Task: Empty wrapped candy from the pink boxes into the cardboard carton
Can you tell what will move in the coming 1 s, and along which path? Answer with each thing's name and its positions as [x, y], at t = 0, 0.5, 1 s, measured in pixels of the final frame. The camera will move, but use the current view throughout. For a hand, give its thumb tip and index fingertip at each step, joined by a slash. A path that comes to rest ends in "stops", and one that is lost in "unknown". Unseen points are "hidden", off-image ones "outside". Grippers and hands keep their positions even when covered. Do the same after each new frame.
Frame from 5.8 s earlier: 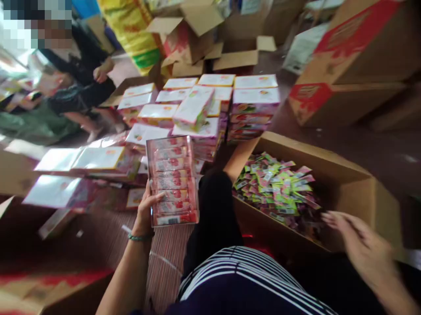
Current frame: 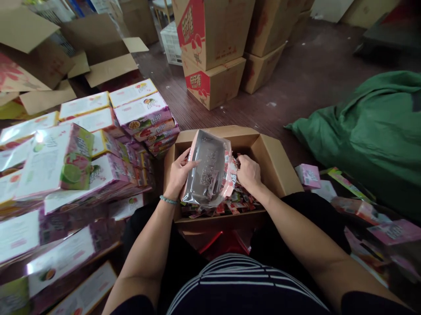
pink grapefruit candy box: [207, 169] [199, 165] [169, 152]
bunch of red and white wrapped candies: [230, 178] [224, 171] [214, 170]
left hand: [200, 163]/[196, 148] [190, 158]/[189, 147] [164, 148]/[161, 140]
right hand: [233, 163]/[232, 165] [224, 174]/[214, 171] [214, 183]/[213, 181]

